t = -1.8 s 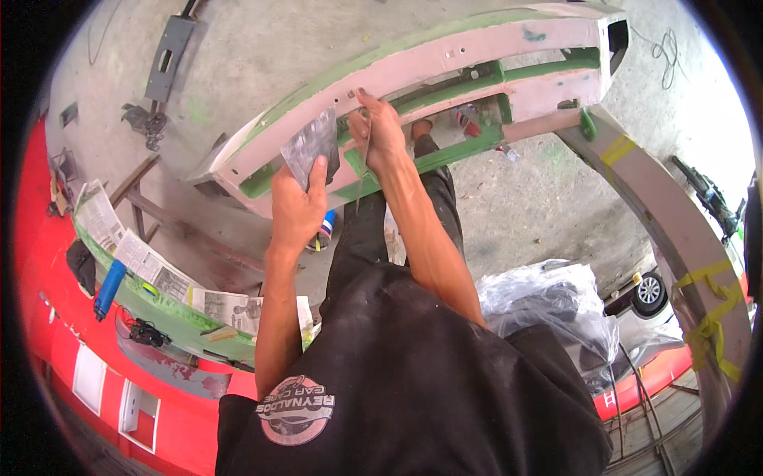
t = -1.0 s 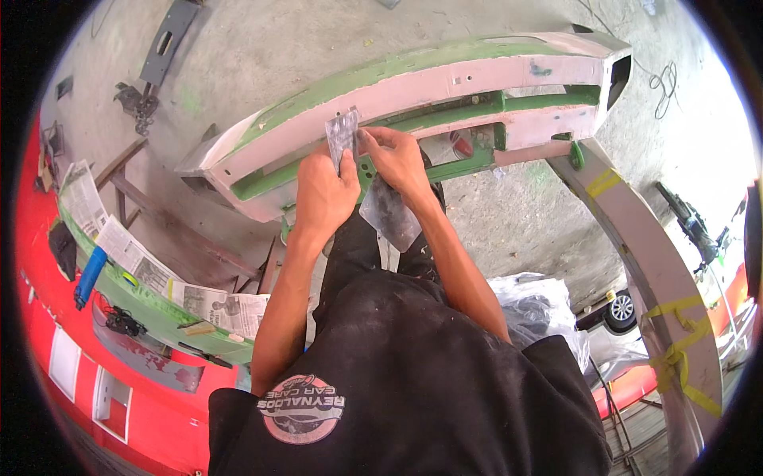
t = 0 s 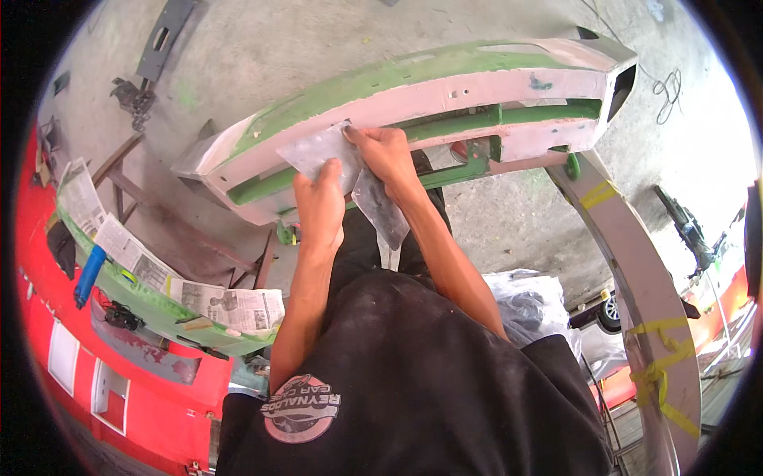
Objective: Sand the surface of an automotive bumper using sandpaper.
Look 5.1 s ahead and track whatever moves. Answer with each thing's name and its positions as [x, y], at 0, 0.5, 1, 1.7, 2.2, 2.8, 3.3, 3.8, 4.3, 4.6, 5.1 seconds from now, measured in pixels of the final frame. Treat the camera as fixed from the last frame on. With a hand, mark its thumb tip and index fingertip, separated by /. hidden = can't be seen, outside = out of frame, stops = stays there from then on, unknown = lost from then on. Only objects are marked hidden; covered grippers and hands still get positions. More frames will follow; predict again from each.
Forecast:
light gray metal scraper plate: [322, 159] [327, 167] [329, 167] [327, 154] [320, 177] [313, 177] [301, 161] [305, 155] [309, 149] [306, 151] [278, 199]
dark gray sandpaper sheet: [380, 207] [398, 206] [395, 207] [362, 216] [365, 234] [377, 239] [350, 230] [348, 222] [344, 222] [344, 222] [405, 218]
left hand: [335, 160]/[333, 149] [334, 163]/[336, 149] [336, 163]/[335, 151] [327, 158]/[331, 155] [328, 188]/[330, 180] [294, 205]/[323, 157] [304, 140]/[301, 128] [314, 128]/[306, 120] [310, 123]/[303, 118] [303, 138]/[301, 130] [264, 193]/[264, 174]
right hand: [348, 131]/[350, 146] [352, 135]/[356, 145] [349, 138]/[350, 147] [348, 133]/[342, 151] [347, 154]/[340, 175] [338, 156]/[324, 166] [330, 141]/[318, 163] [329, 134]/[322, 157] [330, 134]/[323, 156] [337, 137]/[323, 159] [341, 165]/[366, 125]

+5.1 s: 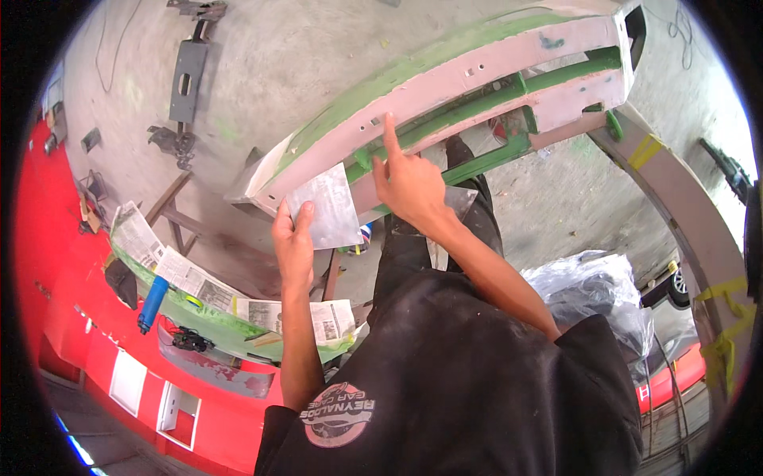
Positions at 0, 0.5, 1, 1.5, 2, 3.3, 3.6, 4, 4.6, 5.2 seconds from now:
light gray metal scraper plate: [324, 208] [343, 196] [327, 187] [411, 157] [437, 106] [418, 138] [416, 138] [416, 138] [400, 161] [442, 118]
dark gray sandpaper sheet: [453, 208] [415, 245] [451, 198] [459, 225] [472, 196] [508, 141] [508, 134] [496, 131] [516, 134] [491, 183]
left hand: [309, 205]/[306, 187] [327, 191]/[323, 175] [319, 183]/[318, 176] [411, 147]/[406, 137] [445, 106]/[439, 98] [412, 129]/[402, 125] [412, 131]/[400, 127] [412, 131]/[399, 124] [396, 150]/[392, 152] [443, 105]/[435, 97]
right hand: [380, 167]/[395, 123] [369, 175]/[373, 182] [378, 160]/[387, 138] [426, 141]/[426, 151] [455, 108]/[448, 114] [461, 64]/[490, 100] [462, 63]/[475, 85] [457, 61]/[460, 76] [473, 65]/[478, 83] [458, 94]/[452, 113]

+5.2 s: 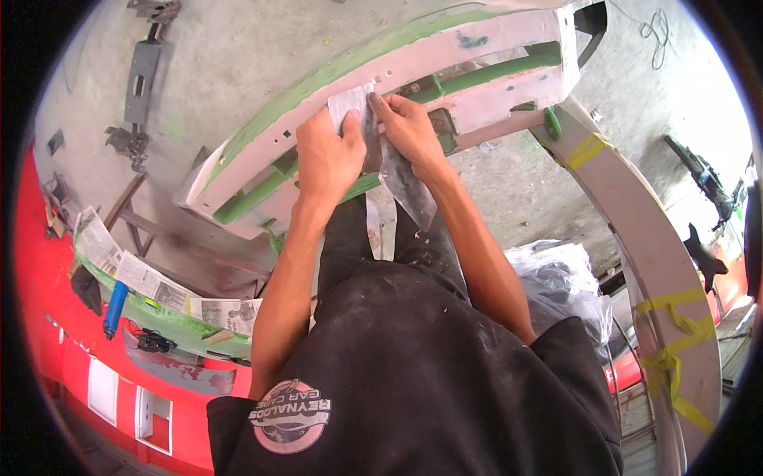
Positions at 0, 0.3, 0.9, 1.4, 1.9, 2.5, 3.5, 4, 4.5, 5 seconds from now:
light gray metal scraper plate: [355, 125] [351, 121] [347, 122] [345, 123] [346, 122] [343, 120] [344, 109] [343, 129] [343, 120] [345, 130]
dark gray sandpaper sheet: [407, 187] [398, 186] [399, 186] [402, 188] [393, 185] [385, 182] [372, 163] [386, 183] [387, 174] [396, 179]
left hand: [352, 114]/[347, 105] [353, 113]/[348, 105] [351, 123]/[343, 107] [349, 120]/[343, 107] [345, 120]/[340, 111] [344, 118]/[341, 109] [342, 89]/[344, 93] [344, 115]/[344, 109] stops
right hand: [373, 99]/[370, 118] [369, 96]/[362, 113] [369, 98]/[362, 117] [369, 100]/[361, 120] [369, 100]/[359, 117] [367, 97]/[358, 115] [368, 82]/[353, 94] [370, 98]/[358, 114] [369, 89]/[361, 106] [366, 97]/[358, 114]

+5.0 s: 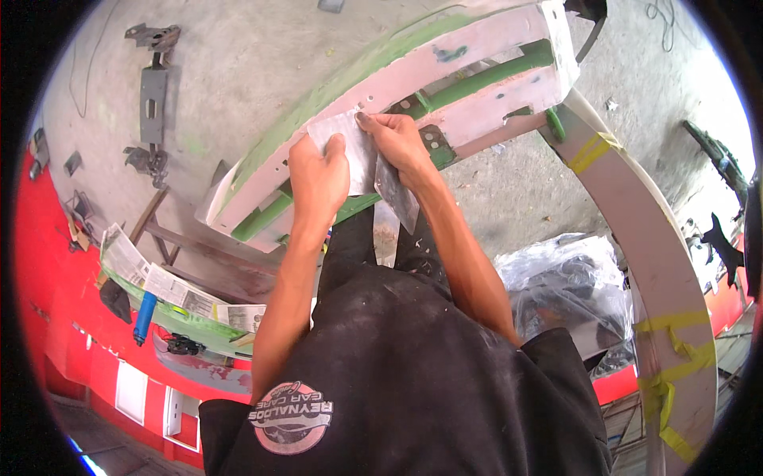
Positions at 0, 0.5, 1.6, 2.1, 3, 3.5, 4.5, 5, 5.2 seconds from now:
light gray metal scraper plate: [341, 152] [340, 150] [316, 170] [335, 139] [345, 149] [333, 153] [338, 158] [340, 148] [339, 149]
dark gray sandpaper sheet: [396, 194] [389, 196] [395, 219] [383, 210] [409, 204] [402, 217] [401, 211] [401, 204] [399, 204]
left hand: [337, 136]/[343, 132] [338, 136]/[343, 133] [315, 160]/[315, 152] [330, 123]/[331, 126] [333, 136]/[337, 125] [332, 154]/[330, 139] [327, 139]/[332, 134] [322, 141]/[328, 136] [324, 143]/[335, 138]
right hand: [360, 116]/[354, 133] [360, 118]/[353, 135] [375, 138]/[363, 133] [352, 128]/[355, 149] [366, 128]/[371, 144] [356, 142]/[359, 146] [357, 131]/[359, 145] [364, 113]/[348, 123] [360, 116]/[347, 129]

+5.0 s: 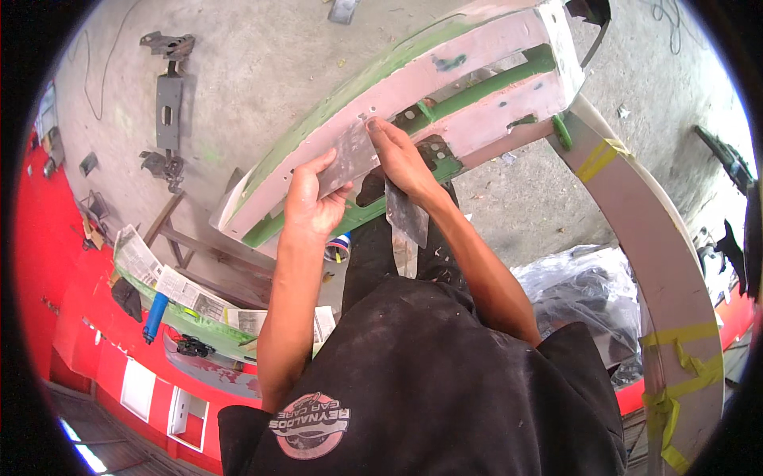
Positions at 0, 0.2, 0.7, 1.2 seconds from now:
right hand: [370, 124]/[355, 134] [366, 127]/[354, 140] [357, 135]/[355, 148] [365, 132]/[360, 147]

